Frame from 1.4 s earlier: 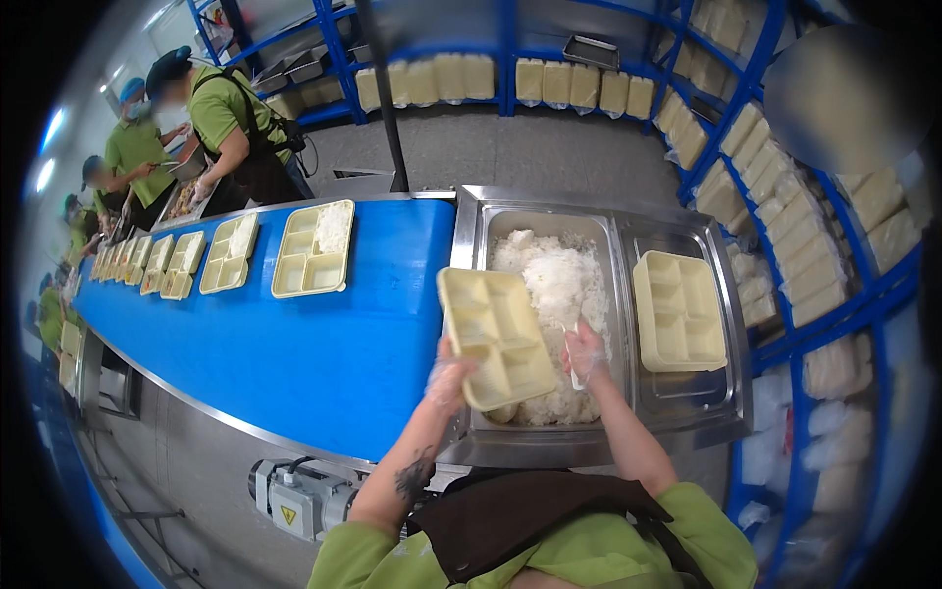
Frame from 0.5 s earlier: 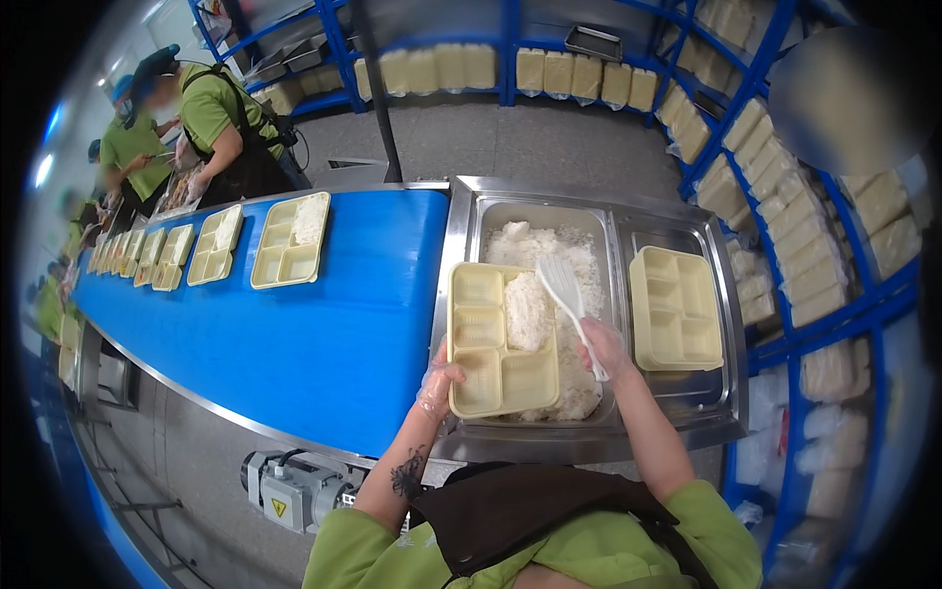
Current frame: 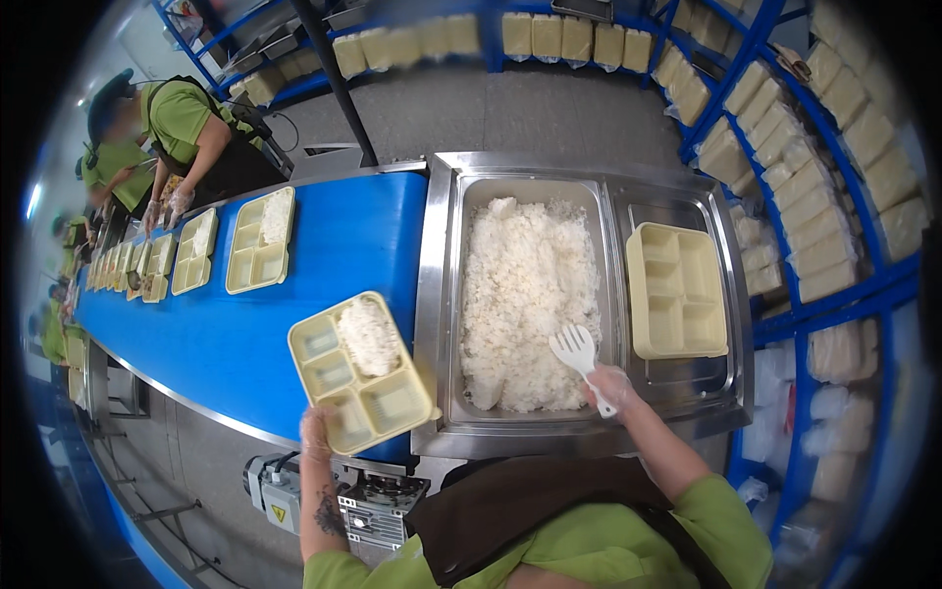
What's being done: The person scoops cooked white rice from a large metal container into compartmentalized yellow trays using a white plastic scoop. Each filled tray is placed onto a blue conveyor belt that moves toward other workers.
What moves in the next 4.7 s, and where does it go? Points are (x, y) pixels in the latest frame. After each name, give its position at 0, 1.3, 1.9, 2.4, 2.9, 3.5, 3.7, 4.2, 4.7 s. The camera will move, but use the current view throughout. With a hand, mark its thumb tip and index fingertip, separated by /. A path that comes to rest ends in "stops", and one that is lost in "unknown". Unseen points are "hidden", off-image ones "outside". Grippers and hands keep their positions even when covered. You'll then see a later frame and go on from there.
white plastic rice scoop: (581, 362) (556, 350) (540, 321) (546, 327) (562, 324) (548, 280) (537, 311) (526, 322) (580, 353)
yellow compartment tray: (361, 373) (266, 243) stops
yellow compartment tray: (679, 290) (679, 290) (679, 290) (698, 290) (442, 315) (499, 318) (499, 327) (481, 337) (348, 378)
left hand: (330, 412)/(332, 395) (401, 318)/(390, 282) (635, 368)/(649, 346) (681, 324)/(678, 312) (398, 401)/(401, 344) (475, 357)/(458, 315) (466, 366)/(460, 320) (436, 380)/(436, 328) (303, 408)/(290, 397)
right hand: (587, 376)/(581, 376) (563, 363)/(557, 366) (542, 334)/(537, 336) (552, 342)/(545, 334) (563, 331)/(556, 326) (555, 319)/(562, 294) (556, 334)/(544, 321) (543, 344)/(535, 342) (577, 359)/(573, 356)

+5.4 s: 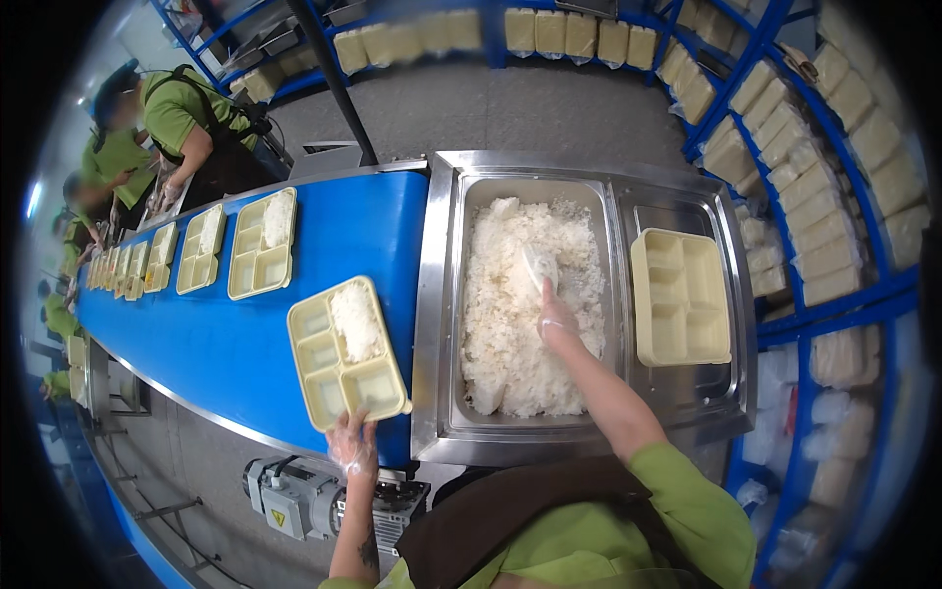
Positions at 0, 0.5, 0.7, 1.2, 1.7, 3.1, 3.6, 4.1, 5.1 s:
white plastic rice scoop: (539, 275) (538, 299) (523, 338) (537, 327) (534, 343) (539, 272) (526, 336) (553, 371) (565, 376)
yellow compartment tray: (347, 355) (359, 243) (264, 247) stops
yellow compartment tray: (681, 296) (681, 296) (681, 296) (681, 296) (681, 296) (497, 311) (469, 328) (390, 368) (350, 357)
left hand: (371, 424)/(364, 412) (376, 303)/(368, 290) (368, 314)/(348, 286) (571, 371)/(586, 346) (652, 369)/(651, 367) (479, 356)/(471, 309) (441, 374)/(446, 331) (355, 414)/(366, 395) (370, 428)/(362, 416)
right hand: (549, 314)/(551, 285) (547, 328)/(549, 311) (538, 368)/(542, 350) (560, 382)/(556, 372) (538, 349)/(534, 354) (553, 313)/(549, 293) (549, 349)/(541, 353) (566, 393)/(559, 397) (563, 361)/(558, 372)

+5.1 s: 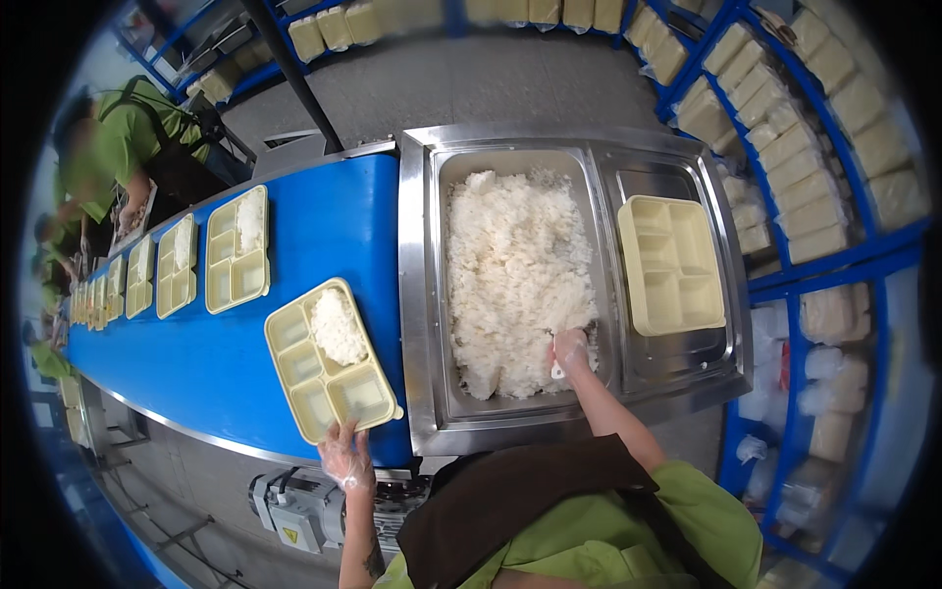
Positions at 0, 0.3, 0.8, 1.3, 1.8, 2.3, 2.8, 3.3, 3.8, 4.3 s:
white plastic rice scoop: (559, 353) (542, 249) (505, 320) (505, 331) (521, 317) (520, 325) (525, 314) (492, 262) (539, 303) (537, 261)
yellow compartment tray: (331, 362) (334, 295) (322, 238) (281, 239) stops
yellow compartment tray: (673, 265) (673, 265) (673, 265) (673, 265) (673, 265) (673, 265) (678, 264) (639, 277) (407, 336) (478, 309)
left hand: (362, 432)/(353, 420) (354, 360)/(347, 351) (349, 311)/(328, 284) (365, 373)/(347, 348) (485, 359)/(489, 335) (640, 360)/(657, 341) (654, 341)/(659, 333) (530, 355)/(536, 290) (390, 383)/(371, 335) (451, 353)/(445, 303)
right hand: (556, 338)/(552, 351) (539, 284)/(548, 263) (535, 350)/(524, 325) (528, 356)/(527, 336) (546, 356)/(541, 325) (520, 328)/(518, 338) (526, 311)/(523, 322) (529, 309)/(526, 318) (535, 289)/(529, 289) (549, 292)/(541, 273)

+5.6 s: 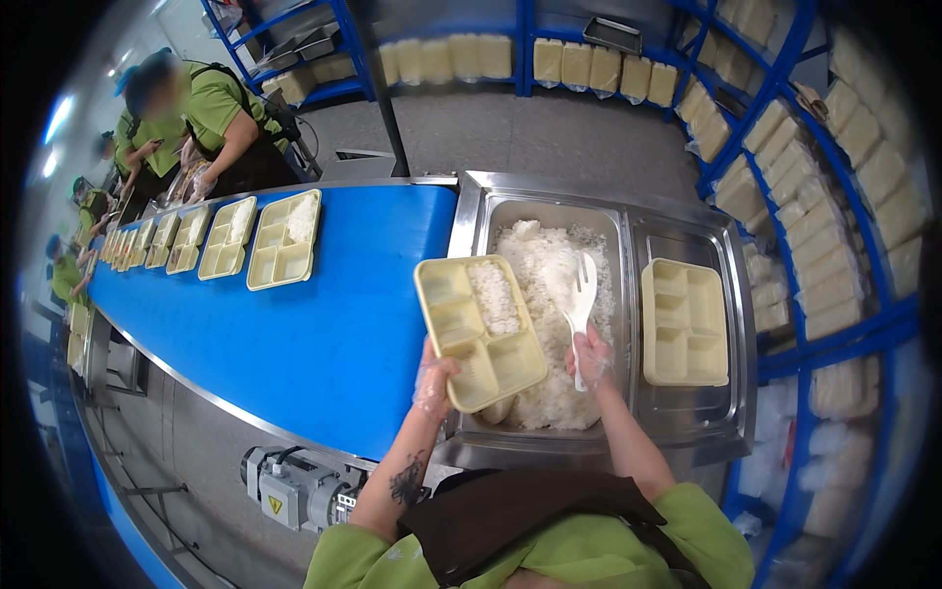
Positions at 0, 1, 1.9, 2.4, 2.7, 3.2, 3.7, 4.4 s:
white plastic rice scoop: (581, 309) (564, 333) (562, 331) (544, 303) (543, 347) (562, 343) (537, 337) (556, 313)
yellow compartment tray: (480, 331) (424, 345) (371, 252) (284, 241) stops
yellow compartment tray: (686, 322) (686, 322) (686, 322) (686, 322) (686, 322) (700, 314) (502, 259) (505, 331)
left hand: (457, 371)/(450, 326) (401, 373)/(418, 353) (374, 325)/(368, 311) (614, 365)/(628, 346) (646, 398)/(657, 385) (690, 359)/(679, 356) (463, 343)/(456, 299) (484, 365)/(473, 324)
right hand: (573, 335)/(573, 321) (578, 361)/(571, 365) (558, 333)/(558, 338) (554, 339)/(555, 320) (566, 388)/(560, 356) (570, 385)/(572, 357) (537, 349)/(535, 357) (555, 334)/(558, 317)

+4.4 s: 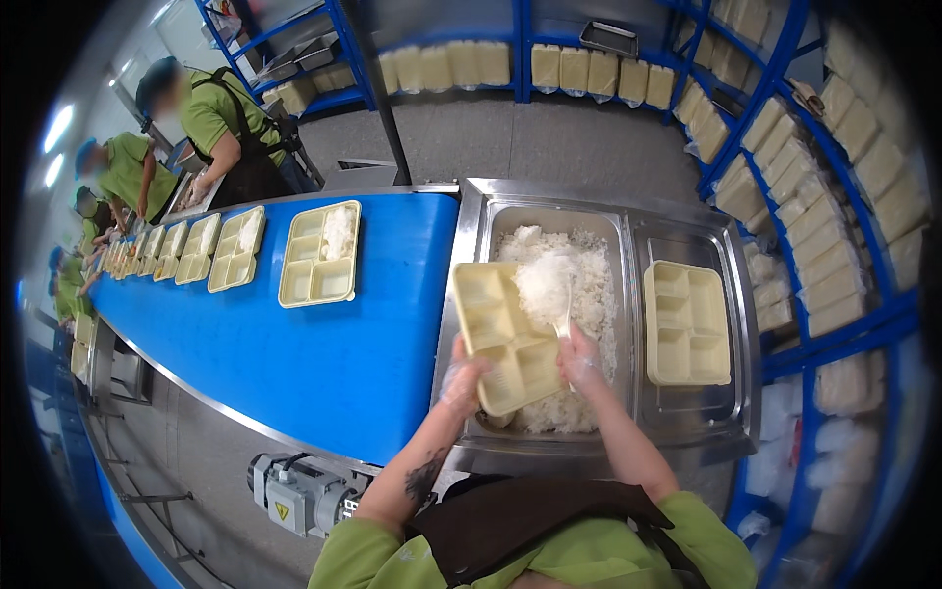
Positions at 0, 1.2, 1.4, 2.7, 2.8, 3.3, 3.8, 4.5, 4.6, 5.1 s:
white plastic rice scoop: (561, 317) (585, 368) (593, 380) (568, 320) (576, 271) (535, 338) (560, 361) (537, 342) (538, 343) (560, 331)
yellow compartment tray: (509, 336) (392, 380) (366, 385) (386, 259) (312, 247) stops
yellow compartment tray: (687, 322) (687, 322) (687, 322) (687, 322) (687, 322) (687, 322) (687, 322) (700, 320) (697, 330) (441, 353)
left hand: (489, 369)/(478, 329) (355, 416)/(362, 402) (321, 412)/(313, 401) (395, 326)/(377, 294) (397, 341)/(378, 308) (464, 362)/(462, 335) (645, 390)/(665, 370) (677, 341)/(671, 337) (655, 345)/(654, 341) (410, 407)/(415, 371)
right hand: (559, 338)/(562, 321) (594, 388)/(590, 389) (592, 387)/(589, 386) (575, 359)/(582, 330) (581, 303)/(589, 278) (554, 372)/(547, 349) (577, 398)/(588, 388) (536, 342)/(535, 350) (537, 335)/(535, 342) (561, 333)/(557, 339)

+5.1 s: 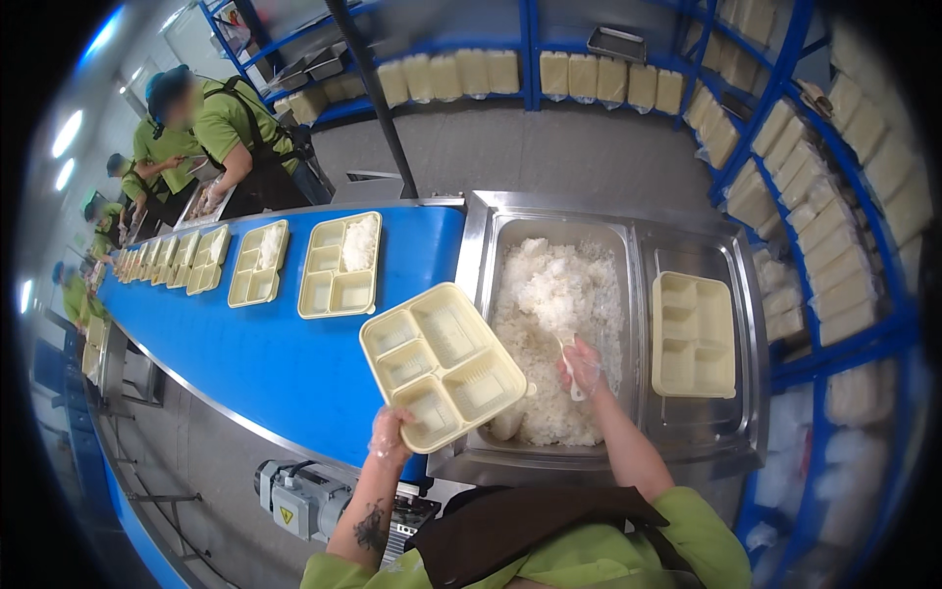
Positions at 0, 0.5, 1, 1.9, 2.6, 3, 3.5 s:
white plastic rice scoop: (565, 345) (555, 315) (550, 360) (554, 378) (548, 383) (558, 395) (562, 406)
yellow compartment tray: (443, 367) (524, 340) (505, 379) (371, 400) (362, 392) (382, 350) (391, 276)
left hand: (411, 420)/(417, 384) (512, 374)/(500, 335) (468, 418)/(470, 368) (335, 425)/(307, 410) (397, 425)/(409, 429) (412, 393)/(414, 394) (426, 336)/(428, 341)
right hand: (566, 346)/(562, 352) (574, 357)/(579, 324) (565, 382)/(558, 387) (568, 393)/(568, 402) (554, 411)/(548, 397) (569, 435)/(562, 407) (566, 454)/(566, 423)

